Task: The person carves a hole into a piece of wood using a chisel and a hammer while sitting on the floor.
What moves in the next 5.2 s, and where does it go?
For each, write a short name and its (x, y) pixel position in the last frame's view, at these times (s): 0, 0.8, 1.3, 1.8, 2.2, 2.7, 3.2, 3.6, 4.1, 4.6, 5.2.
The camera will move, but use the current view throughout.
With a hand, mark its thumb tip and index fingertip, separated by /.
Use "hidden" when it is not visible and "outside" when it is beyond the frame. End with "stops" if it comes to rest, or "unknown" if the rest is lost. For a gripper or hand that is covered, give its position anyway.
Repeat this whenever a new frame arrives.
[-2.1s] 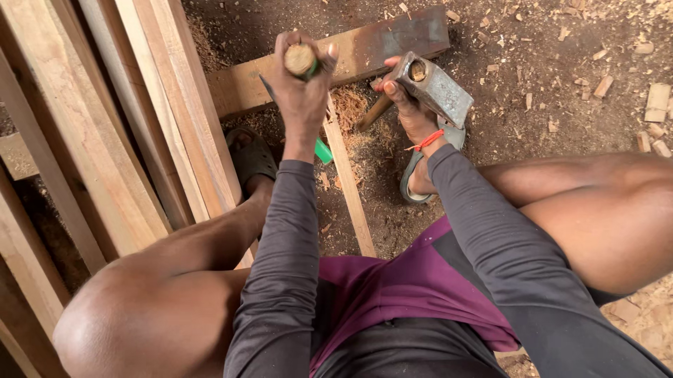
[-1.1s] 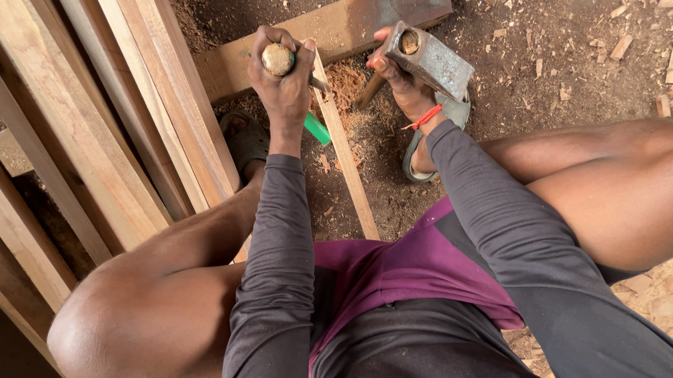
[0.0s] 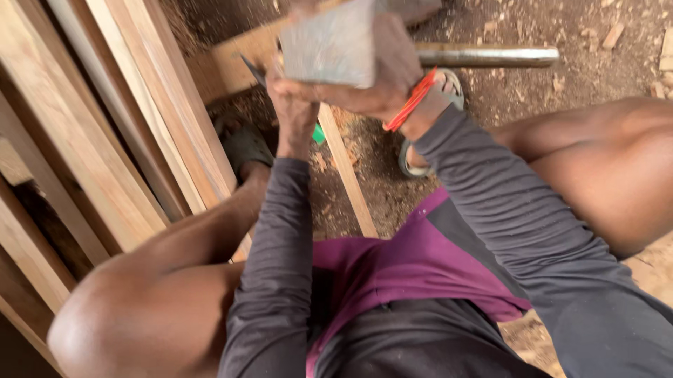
steel adze-style hammer with wooden handle: (334, 47) (324, 35) (355, 40) (431, 27) (439, 39) (439, 35) (438, 35) (437, 34) (435, 34) (436, 34) (383, 25)
chisel with dark green handle and dark blade: hidden hidden hidden (299, 34) (279, 75) (274, 79) (274, 75) (271, 73) (271, 73) (272, 72) (284, 79)
left hand: (313, 67)/(299, 52) (328, 67)/(307, 51) (325, 64)/(316, 58) (338, 30)/(312, 25) (303, 50)/(295, 67) (295, 50)/(288, 68) (292, 46)/(287, 63) (291, 46)/(287, 63) (293, 44)/(288, 59) (293, 44)/(288, 62) (307, 63)/(295, 65)
right hand: (287, 96)/(304, 19) (288, 83)/(299, 30) (305, 89)/(314, 53) (379, 35)/(378, 20) (387, 43)/(387, 12) (389, 40)/(390, 8) (386, 40)/(389, 8) (385, 40)/(387, 9) (383, 40)/(382, 28) (383, 37)/(381, 41) (317, 77)/(335, 46)

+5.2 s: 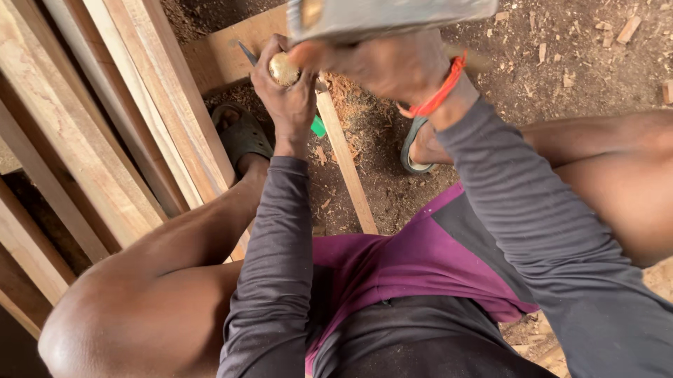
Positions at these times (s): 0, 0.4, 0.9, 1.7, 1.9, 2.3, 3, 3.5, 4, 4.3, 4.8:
steel adze-style hammer with wooden handle: (389, 15) (318, 34) (374, 39) (419, 35) (421, 33) (420, 33) (341, 21) (331, 42) (432, 15) (441, 14) (432, 23)
chisel with dark green handle and dark blade: (285, 70) hidden hidden (274, 45) (268, 45) (266, 46) hidden hidden (253, 42) (270, 57) (275, 58)
left hand: (308, 54)/(296, 57) (316, 62)/(304, 56) (330, 64)/(312, 47) (300, 22)/(293, 37) (295, 19)/(287, 37) (292, 20)/(287, 37) (323, 45)/(304, 48) (344, 79)/(334, 78) (287, 22)/(269, 32) (300, 38)/(285, 46) (305, 40)/(289, 51)
right hand: (319, 69)/(338, 37) (278, 114)/(283, 40) (307, 99)/(306, 15) (364, 48)/(370, 6) (364, 47)/(371, 6) (362, 46)/(369, 4) (269, 77)/(299, 19) (295, 101)/(331, 70) (373, 25)/outside (391, 24)/outside (380, 37)/(381, 3)

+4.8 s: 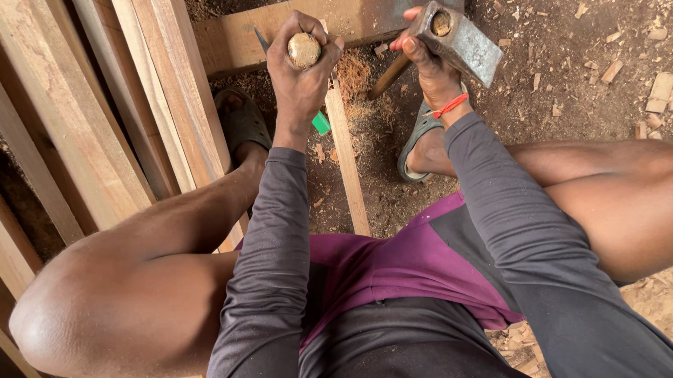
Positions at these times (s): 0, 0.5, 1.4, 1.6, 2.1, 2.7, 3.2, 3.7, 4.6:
steel adze-style hammer with wooden handle: (457, 43) (458, 42) (358, 85) (373, 73) (362, 64) (451, 60) (463, 54) (476, 58) (475, 52)
chisel with dark green handle and dark blade: (305, 51) (311, 56) hidden hidden hidden (320, 10) (357, 28) (353, 76) (357, 87)
chisel with bright green handle and steel blade: (318, 120) (318, 120) (318, 120) (318, 120) (318, 120) (318, 120) (318, 120) (318, 120) (291, 90)
left hand: (337, 40)/(321, 47) (342, 40)/(324, 49) (344, 77)/(325, 56) (344, 77)/(328, 62) (334, 76)/(310, 48) (346, 3)/(324, 10) (382, 79)/(398, 73) (364, 102)/(386, 84) (292, 108)/(295, 83)
right hand: (408, 48)/(410, 17) (407, 48)/(406, 23) (321, 112)/(332, 54) (334, 106)/(349, 34) (323, 96)/(338, 43) (395, 61)/(402, 28) (411, 51)/(416, 26) (431, 54)/(434, 30) (429, 46)/(434, 23)

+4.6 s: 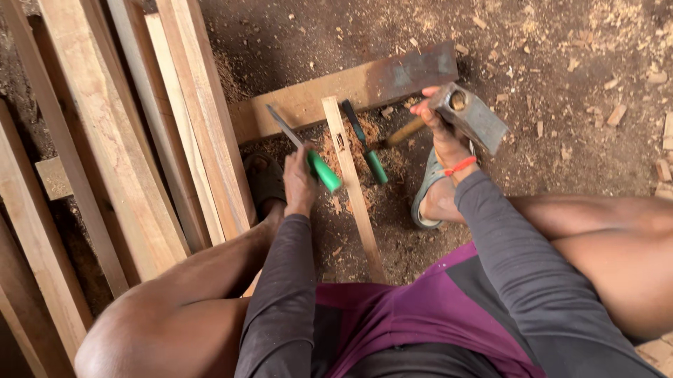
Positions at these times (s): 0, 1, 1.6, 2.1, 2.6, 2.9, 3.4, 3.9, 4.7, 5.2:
steel adze-style hammer with wooden handle: (467, 116) (459, 116) (460, 115) (459, 117) (457, 116) (454, 88) (397, 92) (353, 127) (367, 116) (420, 120)
chisel with bright green handle and steel blade: (308, 154) (317, 108) (314, 117) (318, 115) (305, 115) (331, 117) (322, 131) hidden hidden (312, 117)
left hand: (311, 167)/(313, 146) (345, 102)/(329, 90) (340, 101)/(334, 103) (348, 97)/(340, 100) (333, 95)/(328, 98) (358, 102)/(350, 92) (347, 122)/(327, 110) (339, 123)/(340, 115) (351, 138)/(329, 118) (345, 121)/(337, 118)
right hand: (425, 114)/(428, 93) (415, 115)/(419, 94) (416, 116)/(420, 93) (415, 116)/(419, 95) (414, 115)/(419, 92) (389, 104)/(392, 90) (324, 143)/(341, 112) (313, 160)/(322, 96) (324, 162)/(325, 109) (363, 139)/(366, 99)

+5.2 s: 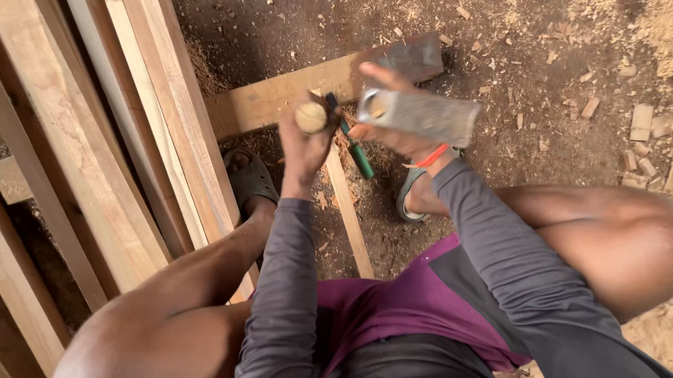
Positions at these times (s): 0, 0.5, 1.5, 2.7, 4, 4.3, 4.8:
steel adze-style hammer with wooden handle: (415, 116) (432, 110) (350, 112) (439, 109) (450, 112) (448, 114) (370, 111)
chisel with bright green handle and steel blade: (311, 118) (298, 116) hidden (313, 97) (368, 163) (365, 153) hidden
left hand: (337, 114)/(327, 110) (329, 103)/(315, 111) (351, 130)/(338, 117) (323, 99)/(317, 77) (394, 182)/(394, 165) (386, 164)/(383, 146) (341, 109)/(315, 78)
right hand: (357, 135)/(359, 91) (381, 117)/(388, 84) (313, 157)/(317, 80) (392, 108)/(399, 82) (405, 108)/(414, 85) (404, 109)/(412, 84) (322, 143)/(310, 124)

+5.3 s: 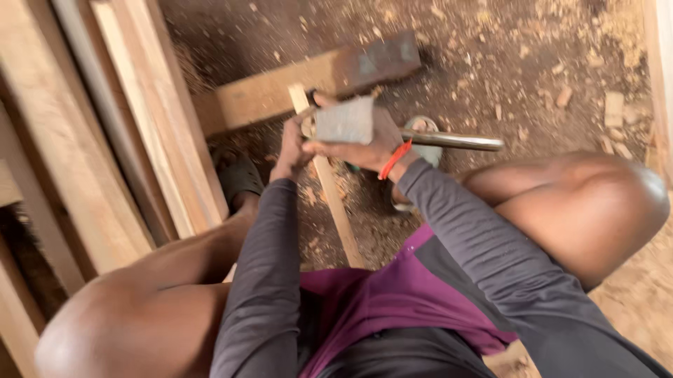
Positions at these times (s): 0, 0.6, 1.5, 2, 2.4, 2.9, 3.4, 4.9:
steel adze-style hammer with wooden handle: (343, 122) (424, 73) (420, 91) (378, 100) (384, 85) (370, 82) (339, 93) (368, 79)
chisel with bright green handle and steel blade: hidden (281, 93) (301, 97) hidden hidden hidden hidden (299, 103)
left hand: (332, 132)/(322, 113) (314, 87)/(304, 88) (331, 98)/(317, 84) (329, 112)/(302, 79) (313, 101)/(304, 80) (321, 102)/(314, 89) (316, 110)/(305, 93) (321, 99)/(316, 95)
right hand: (312, 153)/(320, 96) (354, 101)/(367, 50) (336, 131)/(350, 87) (324, 140)/(318, 82) (324, 131)/(312, 85) (307, 115)/(312, 91) (299, 121)/(320, 79) (306, 121)/(318, 78)

